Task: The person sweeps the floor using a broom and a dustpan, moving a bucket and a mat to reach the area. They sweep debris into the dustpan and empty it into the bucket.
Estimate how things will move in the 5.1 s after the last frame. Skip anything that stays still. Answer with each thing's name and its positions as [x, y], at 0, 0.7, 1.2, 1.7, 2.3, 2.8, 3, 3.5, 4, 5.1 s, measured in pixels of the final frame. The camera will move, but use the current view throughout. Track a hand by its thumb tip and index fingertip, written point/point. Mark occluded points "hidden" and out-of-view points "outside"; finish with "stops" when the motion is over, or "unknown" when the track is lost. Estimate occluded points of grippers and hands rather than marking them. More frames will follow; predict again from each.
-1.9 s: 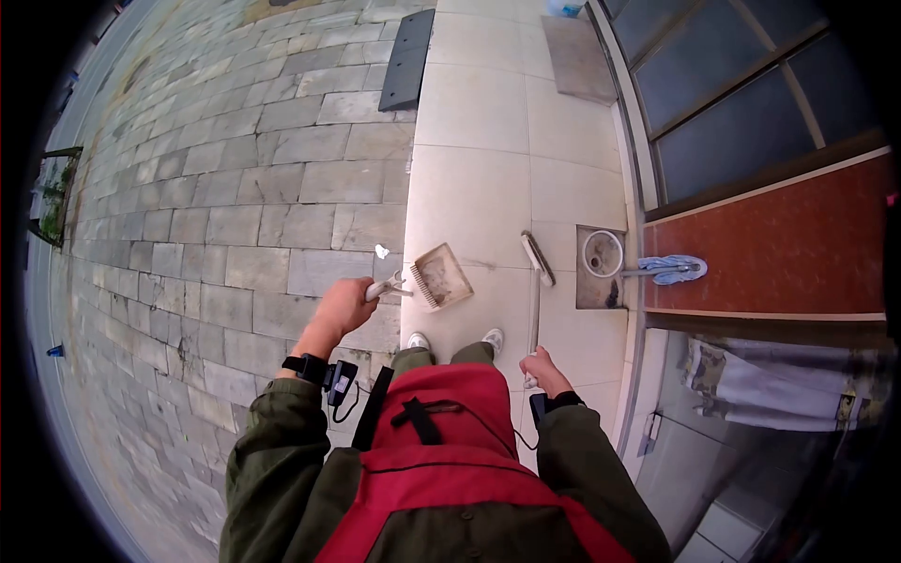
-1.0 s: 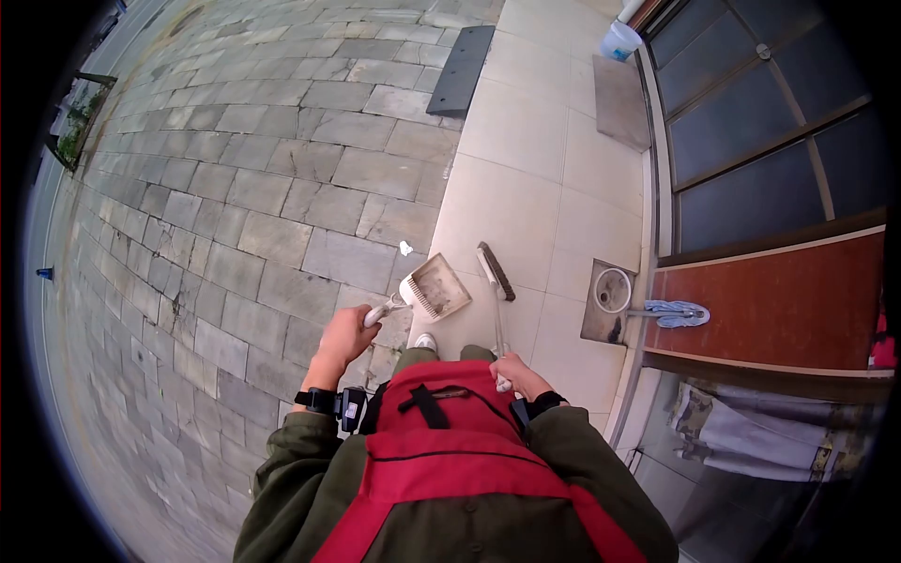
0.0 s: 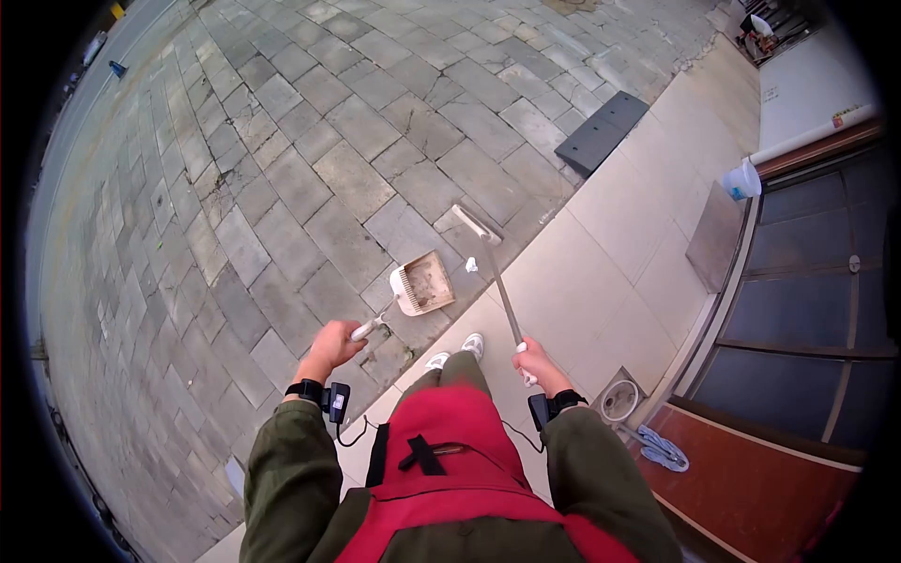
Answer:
long-handled white broom: [477, 227] [476, 248] [492, 210] [583, 134] [584, 131] [565, 146] [564, 137] [547, 160] [583, 172] [738, 292]
long-handled beige dustpan: [422, 284] [433, 275] [469, 250] [559, 165] [564, 144] [557, 146] [555, 147] [552, 153] [568, 173] [733, 229]
left hand: [364, 344]/[360, 337] [369, 313]/[368, 310] [402, 296]/[398, 289] [514, 198]/[507, 195] [515, 157]/[514, 158] [512, 163]/[511, 163] [516, 166]/[515, 166] [519, 174]/[518, 174] [527, 196]/[524, 195] [716, 208]/[708, 206]
right hand: [517, 360]/[517, 343] [495, 368]/[502, 343] [537, 357]/[533, 337] [598, 237]/[597, 230] [610, 230]/[603, 222] [606, 228]/[597, 224] [605, 247]/[600, 236] [605, 267]/[599, 260] [629, 303]/[619, 294] [714, 357]/[713, 355]

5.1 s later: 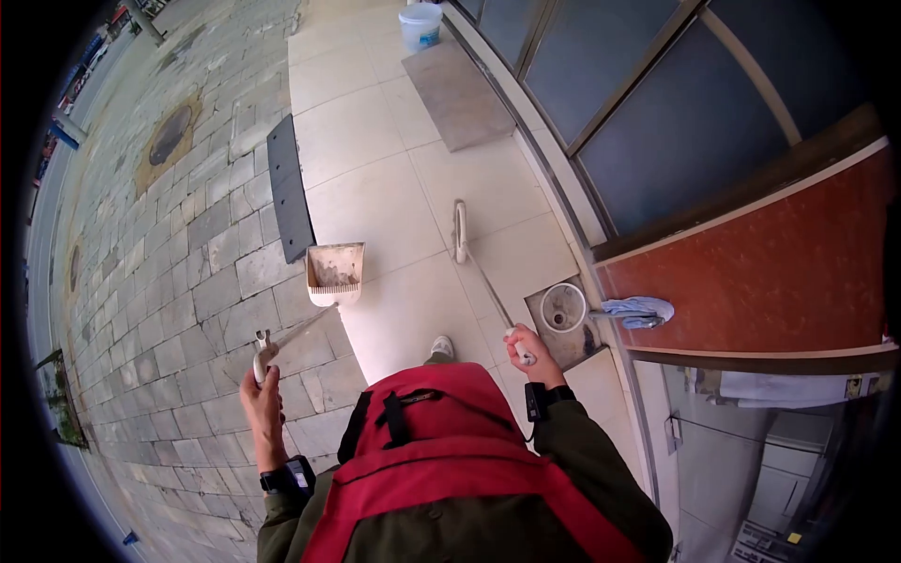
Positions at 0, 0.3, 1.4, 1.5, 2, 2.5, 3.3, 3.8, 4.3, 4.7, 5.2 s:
long-handled white broom: [460, 234] [550, 235] [518, 115] [527, 125] [593, 219] [590, 242] [505, 264] [497, 279] [441, 177] [458, 117] [507, 112]
long-handled beige dustpan: [335, 273] [389, 223] [489, 129] [499, 135] [538, 200] [518, 265] [452, 336] [443, 330] [432, 247] [450, 157] [435, 121]
left hand: [274, 368]/[273, 373] [318, 299]/[315, 307] [438, 176]/[425, 180] [452, 185]/[441, 190] [488, 255]/[476, 262] [486, 343]/[470, 347] [445, 386]/[430, 395] [426, 396]/[419, 405] [410, 323]/[406, 336] [398, 223]/[395, 235] [381, 192]/[380, 206]
right hand: [512, 344]/[513, 332] [551, 332]/[553, 321] [546, 211]/[545, 203] [557, 221]/[556, 214] [627, 320]/[621, 311] [592, 305]/[589, 297] [594, 359]/[592, 354] [583, 371]/[581, 366] [526, 254]/[523, 249] [537, 196]/[532, 189] [528, 171]/[525, 165]

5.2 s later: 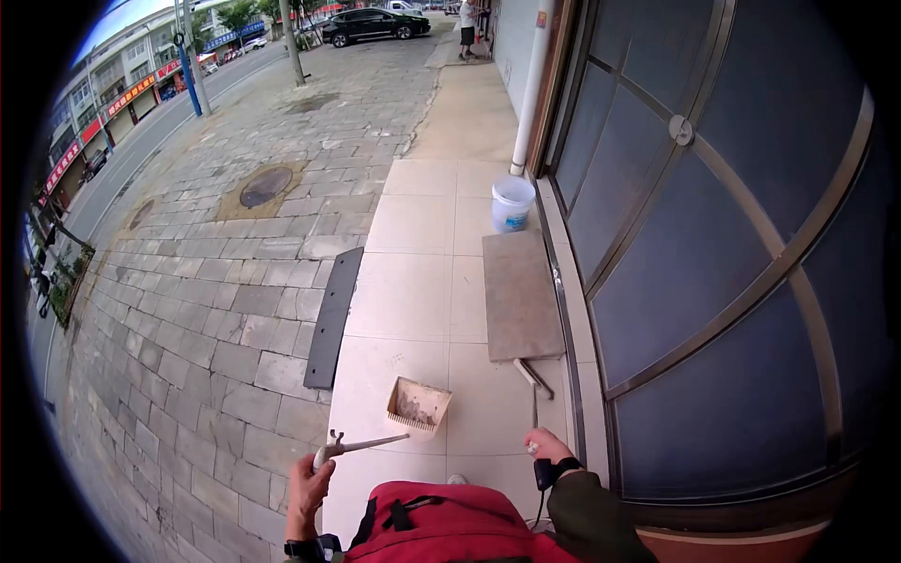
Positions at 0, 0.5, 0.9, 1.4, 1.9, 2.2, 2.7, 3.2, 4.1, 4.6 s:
long-handled white broom: [531, 377] [423, 365] [388, 374] [375, 420] [356, 307] [329, 299] [309, 343] [335, 267] [346, 251] [389, 295]
long-handled beige dustpan: [417, 408] [336, 406] [288, 393] [274, 383] [272, 349] [257, 301] [251, 261] [266, 271] [267, 248] [287, 244]
left hand: [332, 462]/[330, 470] [286, 451]/[285, 455] [256, 428]/[255, 435] [231, 415]/[231, 424] [221, 390]/[223, 399] [198, 355]/[202, 363] [201, 318]/[205, 325] [215, 309]/[217, 318] [218, 264]/[219, 272] [241, 256]/[238, 264]
right hand: [525, 447]/[524, 440] [455, 424]/[455, 421] [465, 511]/[470, 491] [436, 529]/[439, 515] [377, 380]/[382, 374] [380, 381]/[381, 373] [373, 338]/[374, 339] [381, 336]/[382, 329] [345, 346]/[353, 338] [362, 350]/[372, 349]

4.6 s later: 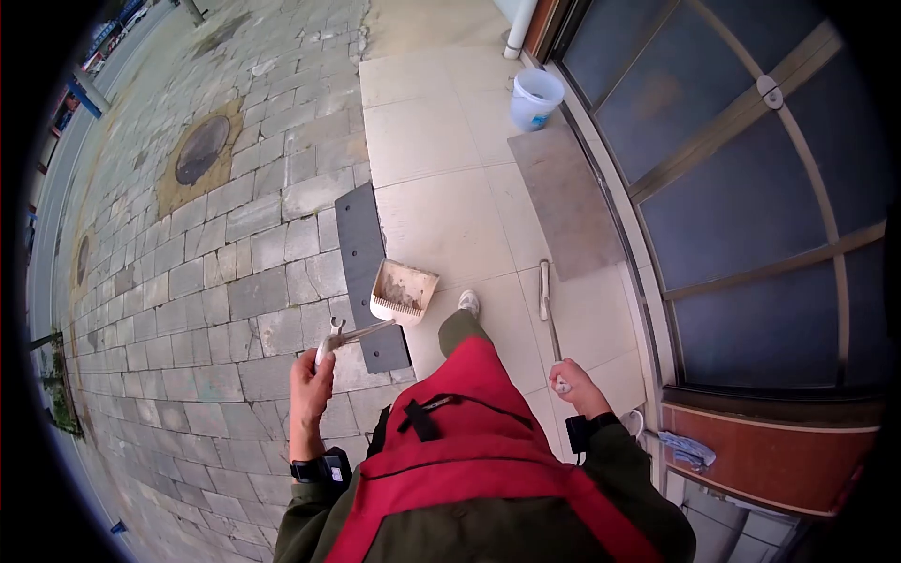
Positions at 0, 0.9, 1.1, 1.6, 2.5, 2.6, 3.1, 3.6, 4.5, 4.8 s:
long-handled white broom: [545, 291] [500, 105] [511, 145] [524, 146] [452, 156] [445, 143] [474, 219] [462, 205] [375, 196] [365, 156]
long-handled beige dustpan: [403, 293] [465, 126] [468, 117] [444, 110] [356, 127] [354, 132] [388, 198] [410, 217] [267, 166] [276, 166]
left hand: [332, 354]/[333, 368] [402, 164]/[399, 174] [399, 148]/[397, 158] [374, 139]/[370, 150] [308, 177]/[310, 190] [301, 185]/[304, 198] [331, 256]/[335, 270] [322, 315]/[334, 322] [229, 252]/[237, 259] [233, 236]/[240, 247]
right hand: [550, 373]/[554, 364] [526, 194]/[527, 183] [533, 243]/[537, 232] [527, 228]/[530, 224] [469, 188]/[470, 184] [472, 189]/[473, 179] [570, 351]/[565, 326] [535, 300]/[527, 289] [458, 170]/[456, 169] [442, 165]/[442, 160]

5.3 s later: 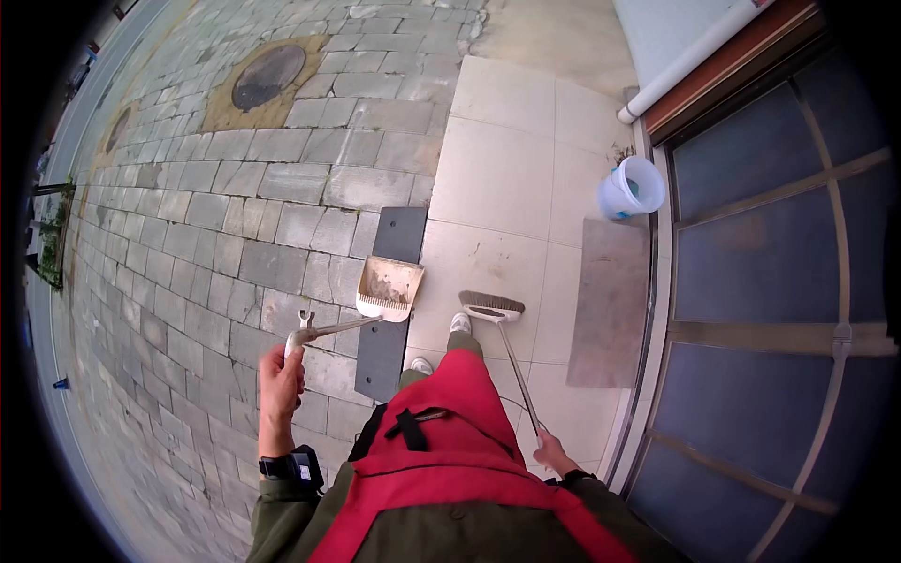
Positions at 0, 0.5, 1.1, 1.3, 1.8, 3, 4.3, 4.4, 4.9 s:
long-handled white broom: [491, 308] [505, 167] [500, 199] [516, 177] [571, 177] [615, 56] [641, 44] [642, 48] [639, 59]
long-handled beige dustpan: [389, 289] [439, 216] [454, 116] [464, 100] [485, 73] [606, 32] [615, 19] stops
left hand: [299, 347]/[303, 355] [327, 273]/[331, 285] [378, 147]/[376, 161] [395, 107]/[390, 120] [420, 73]/[413, 81] [565, 7]/[560, 12] outside outside outside
right hand: [536, 450]/[536, 428] [536, 314]/[538, 292] [558, 316]/[555, 297] [557, 327]/[556, 310] [548, 216]/[551, 203] [638, 117]/[636, 115] [653, 88]/[652, 86] [653, 90]/[653, 89] [626, 86]/[625, 90]

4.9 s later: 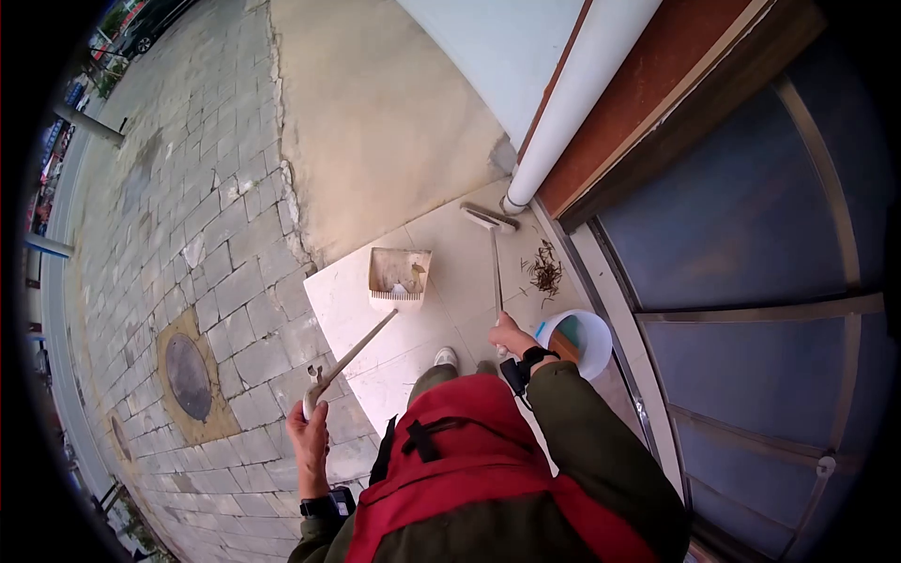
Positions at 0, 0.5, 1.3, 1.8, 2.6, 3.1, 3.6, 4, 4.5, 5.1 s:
long-handled white broom: [489, 218] [471, 265] [414, 256] [321, 331] [383, 397] [365, 319] [323, 388] [363, 434] [404, 438] [413, 510]
long-handled beige dustpan: [398, 279] [382, 350] [359, 429] [359, 475] [367, 519] [360, 485] [361, 507] [373, 527] outside outside
crumpled white paper scrap: [398, 290] [386, 360] [365, 438] [365, 482] [370, 525] [364, 493] [366, 515] [377, 534] outside outside
left hand: [324, 404]/[322, 412] [347, 469]/[347, 477] [386, 539]/[390, 544] outside outside outside outside outside outside outside
right hand: [493, 338]/[496, 325] [545, 399]/[539, 378] [459, 338]/[457, 323] [415, 398]/[413, 383] [534, 456]/[525, 445] [443, 392]/[440, 376] [455, 419]/[439, 401] [501, 444]/[487, 433] [551, 475]/[540, 457] [514, 535]/[502, 518]

